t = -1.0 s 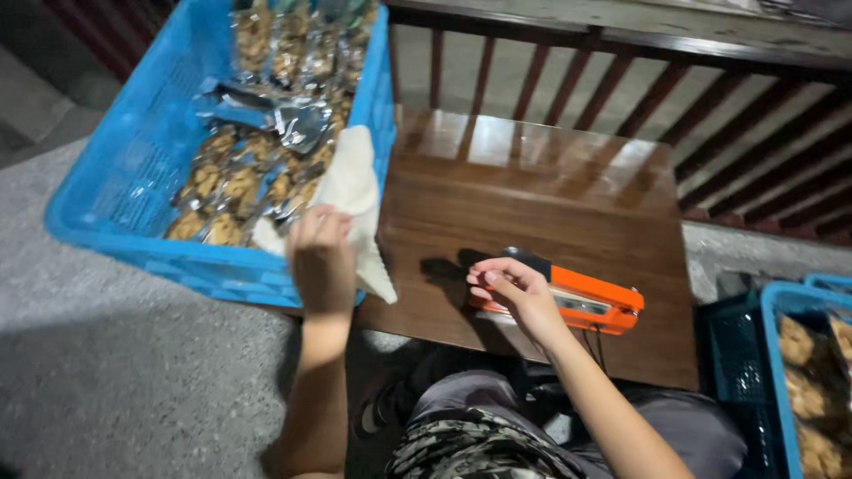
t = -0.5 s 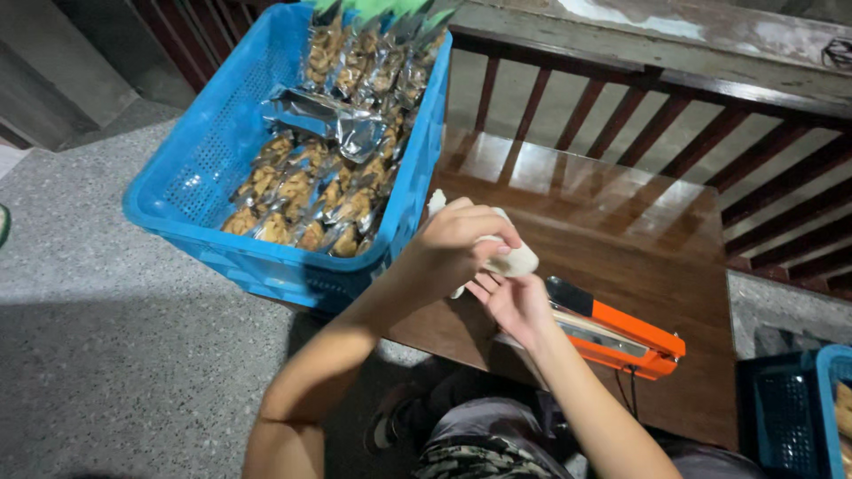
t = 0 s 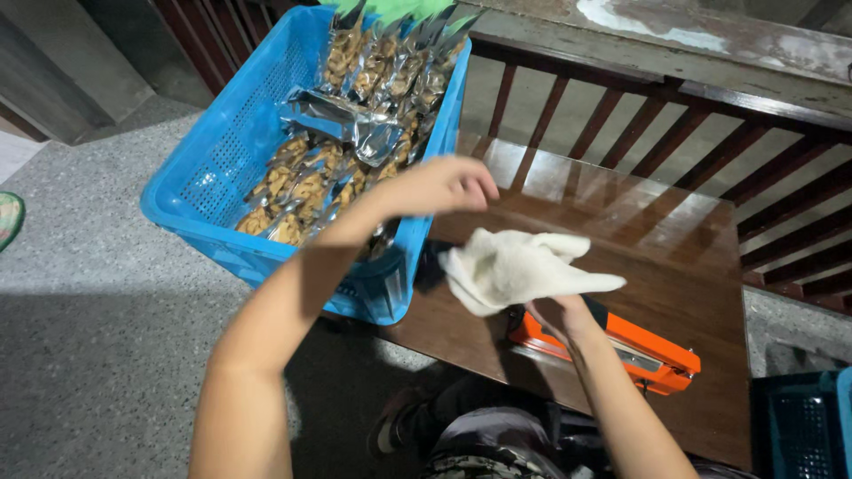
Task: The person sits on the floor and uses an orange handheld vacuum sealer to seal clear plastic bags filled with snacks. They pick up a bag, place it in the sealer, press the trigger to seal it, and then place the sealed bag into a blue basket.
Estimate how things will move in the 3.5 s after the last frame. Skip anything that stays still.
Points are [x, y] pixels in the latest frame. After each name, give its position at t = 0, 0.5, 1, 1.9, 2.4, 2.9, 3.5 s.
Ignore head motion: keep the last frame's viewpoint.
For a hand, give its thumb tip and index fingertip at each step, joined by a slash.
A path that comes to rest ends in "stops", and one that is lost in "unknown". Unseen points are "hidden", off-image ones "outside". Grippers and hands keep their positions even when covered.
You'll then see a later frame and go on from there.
white cloth: [516, 269] [550, 266] [566, 285] [660, 396] [694, 454] [705, 467] [683, 425]
clear plastic bag of snacks: [346, 125] [341, 123] [356, 114] [612, 447] outside outside outside
left hand: [474, 202]/[485, 194] [374, 160]/[374, 159] [354, 86]/[355, 79] [593, 317]/[599, 299] [665, 388]/[648, 383] [667, 401]/[656, 390] [683, 405]/[678, 388]
right hand: [545, 277]/[523, 245] [556, 272]/[560, 244] [568, 296]/[570, 271] [663, 396]/[673, 369] [691, 467]/[692, 441] [683, 478]/[721, 426] [693, 434]/[720, 416]

